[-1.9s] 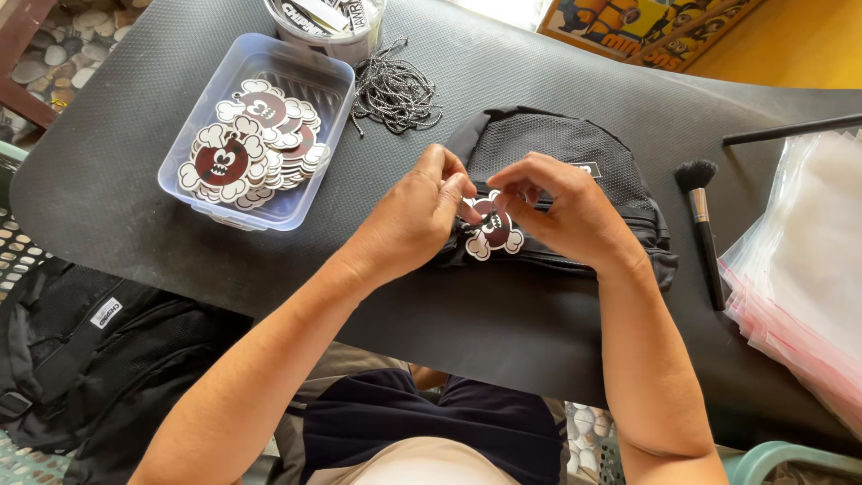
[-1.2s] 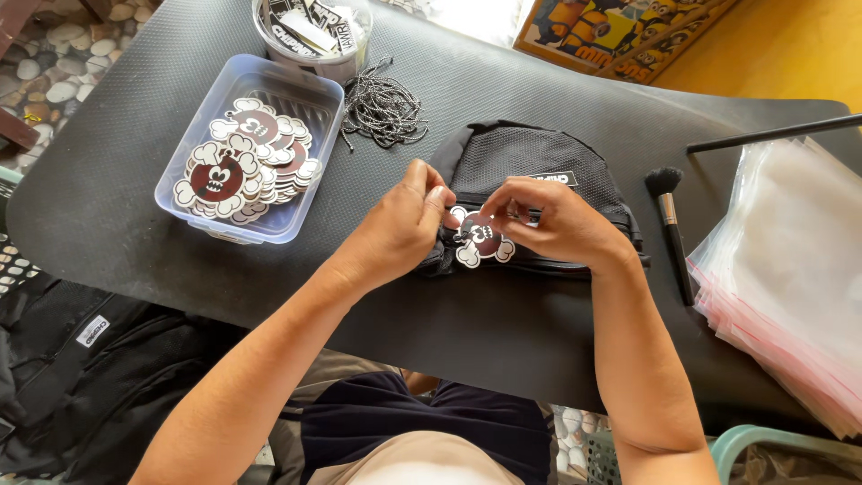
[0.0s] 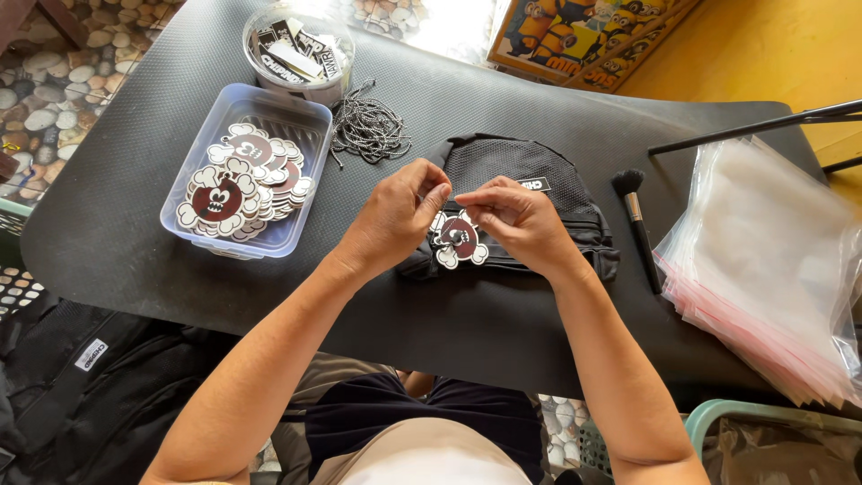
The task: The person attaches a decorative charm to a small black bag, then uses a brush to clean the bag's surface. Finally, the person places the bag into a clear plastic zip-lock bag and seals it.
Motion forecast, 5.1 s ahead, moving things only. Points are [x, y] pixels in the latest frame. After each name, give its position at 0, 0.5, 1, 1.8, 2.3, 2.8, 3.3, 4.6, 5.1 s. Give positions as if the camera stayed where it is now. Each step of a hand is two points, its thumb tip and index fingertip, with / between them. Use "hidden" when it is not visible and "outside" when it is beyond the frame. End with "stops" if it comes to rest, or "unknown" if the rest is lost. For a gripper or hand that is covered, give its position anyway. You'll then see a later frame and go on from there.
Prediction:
left hand: [448, 186]/[447, 189] [456, 195]/[448, 169] [459, 216]/[458, 206] [458, 207]/[456, 200] [459, 206]/[457, 202] [456, 207]/[454, 203] [459, 210]/[458, 209] [454, 222]/[454, 219] [442, 235]/[443, 229]
right hand: [471, 213]/[461, 199] [451, 215]/[458, 175] [455, 210]/[456, 192] [466, 204]/[461, 185] [458, 204]/[460, 166] [464, 199]/[465, 166] [470, 197]/[466, 167] [476, 238]/[462, 239] [464, 238]/[448, 216]

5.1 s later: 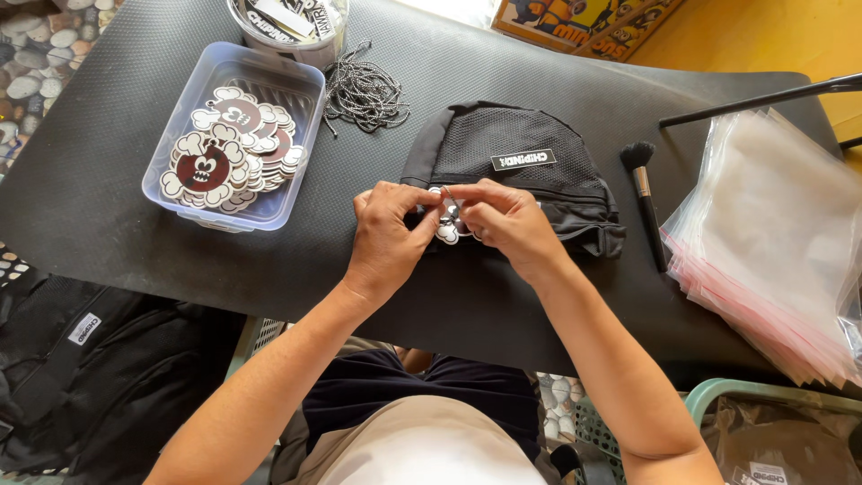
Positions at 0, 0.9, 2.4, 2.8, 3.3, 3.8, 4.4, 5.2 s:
right hand: [464, 213]/[447, 189] [449, 217]/[438, 193] [440, 210]/[436, 207] stops

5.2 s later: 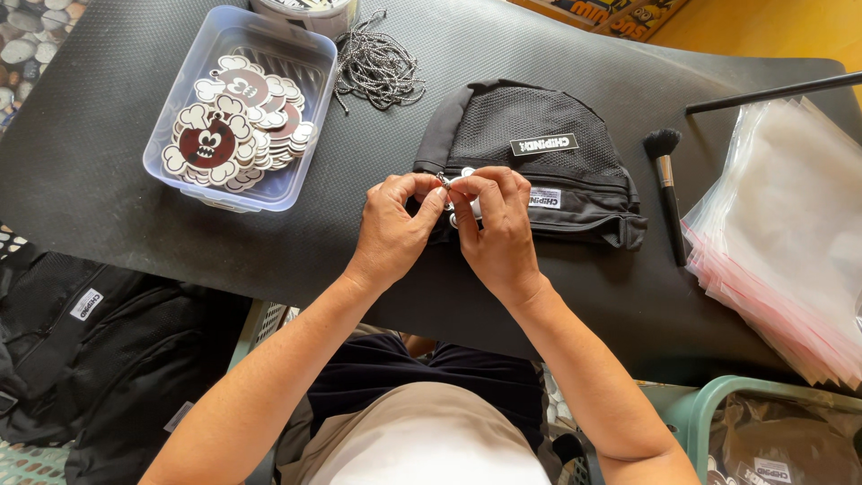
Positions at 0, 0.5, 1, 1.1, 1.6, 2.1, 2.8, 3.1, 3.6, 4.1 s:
left hand: [442, 190]/[445, 189] [442, 191]/[447, 188] [442, 189]/[447, 190] [443, 188]/[447, 190] [443, 190]/[447, 195] [441, 187]/[447, 197] [442, 188]/[447, 195] [440, 187]/[447, 196] [448, 193]/[447, 194] [452, 208]/[453, 197]

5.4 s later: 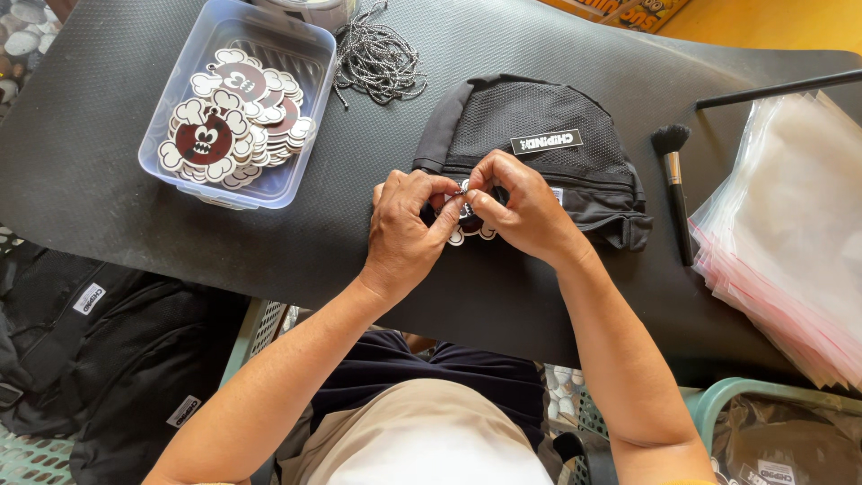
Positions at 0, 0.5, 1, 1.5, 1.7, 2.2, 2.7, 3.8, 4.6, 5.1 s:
small black bag: [529, 162] [529, 162] [529, 162] [529, 162] [529, 162] [529, 162] [529, 162] [539, 170] [550, 180] [540, 178]
skull and crossbones charm: [466, 213] [466, 212] [465, 217] [466, 219] [466, 221] [463, 216] [458, 216] [468, 158] stops
rectangular black logo sticker: [547, 141] [547, 141] [547, 141] [547, 141] [547, 141] [547, 141] [547, 141] [547, 141] [547, 141] [539, 161]
left hand: [464, 200]/[458, 195] [467, 196]/[461, 194] [468, 198]/[460, 196] [468, 199]/[461, 196] [465, 202]/[458, 200] [460, 193]/[453, 188] [454, 189]/[453, 187] [460, 218]/[447, 186] [502, 186]/[498, 167] [516, 179]/[534, 156]
right hand: [469, 193]/[474, 190] [469, 193]/[473, 188] [474, 191]/[475, 187] [475, 192]/[478, 188] [471, 193]/[474, 190] [442, 211]/[450, 207] [437, 205]/[453, 224] [527, 216]/[552, 181] [617, 247]/[636, 244] [616, 243]/[632, 242]

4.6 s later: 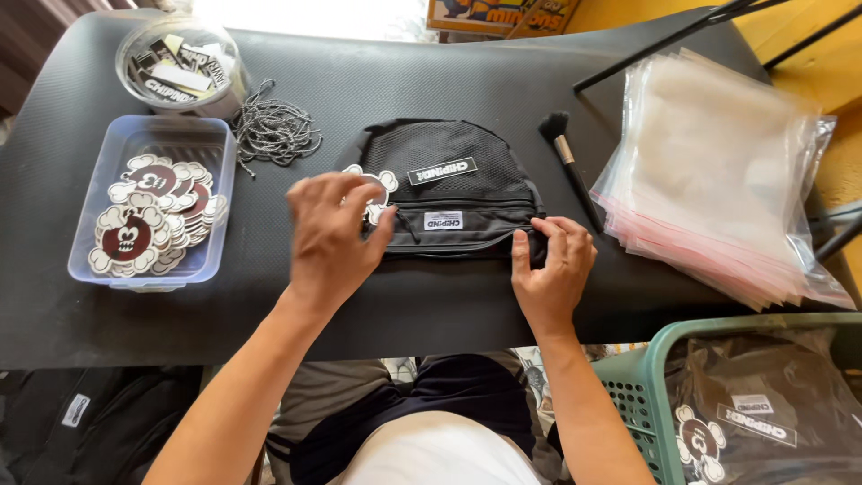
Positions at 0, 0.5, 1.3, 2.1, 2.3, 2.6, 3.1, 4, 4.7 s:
small black bag: [442, 191] [437, 192] [433, 196] [423, 198] [423, 197] [426, 198] [431, 187] stops
black makeup brush: [571, 168] [571, 168] [559, 166] [439, 145] [436, 146] [485, 130] [535, 161] [484, 154] [517, 215]
rectangular black logo sticker: [442, 171] [435, 176] [434, 212] stops
left hand: [392, 209]/[381, 194] [422, 197]/[429, 174] [378, 171]/[360, 148] [359, 145]/[354, 150] [360, 144]/[356, 148] [362, 144]/[355, 151] [413, 180]/[407, 165] [422, 273]/[422, 215] [367, 272]/[339, 206]
right hand: [517, 233]/[532, 227] [515, 231]/[528, 226] [575, 204]/[589, 201] [461, 154]/[455, 145] [453, 153]/[446, 146] [486, 137]/[480, 129] [541, 120]/[549, 146] [517, 160]/[505, 152] [537, 188]/[536, 210]

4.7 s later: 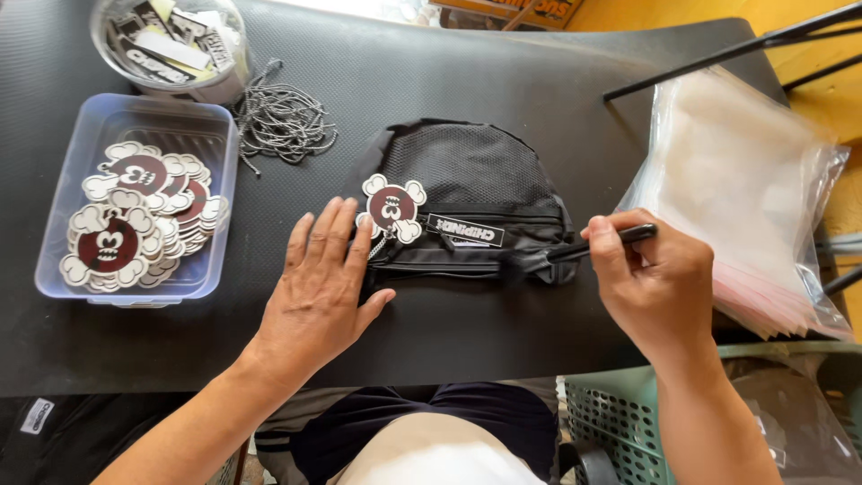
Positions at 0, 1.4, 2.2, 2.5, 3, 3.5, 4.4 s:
small black bag: [461, 205] [445, 206] [460, 204] [455, 205] [454, 205] [450, 203] [545, 141]
skull and crossbones charm: [391, 207] [391, 207] [387, 208] [394, 211] [414, 218] [410, 219] hidden
black makeup brush: [576, 251] [472, 132] [659, 214] [637, 273] [559, 256] [643, 278] [750, 90]
left hand: [391, 290]/[367, 219] [470, 281]/[466, 242] [463, 282]/[461, 225] [448, 275]/[438, 211] [450, 272]/[456, 227] [465, 282]/[471, 230] [482, 181]/[478, 191]
right hand: [601, 223]/[592, 243] [493, 136]/[486, 129] [689, 204]/[681, 207] [548, 268]/[559, 235] [490, 234]/[498, 232] [544, 288]/[545, 235] [673, 109]/[727, 36]

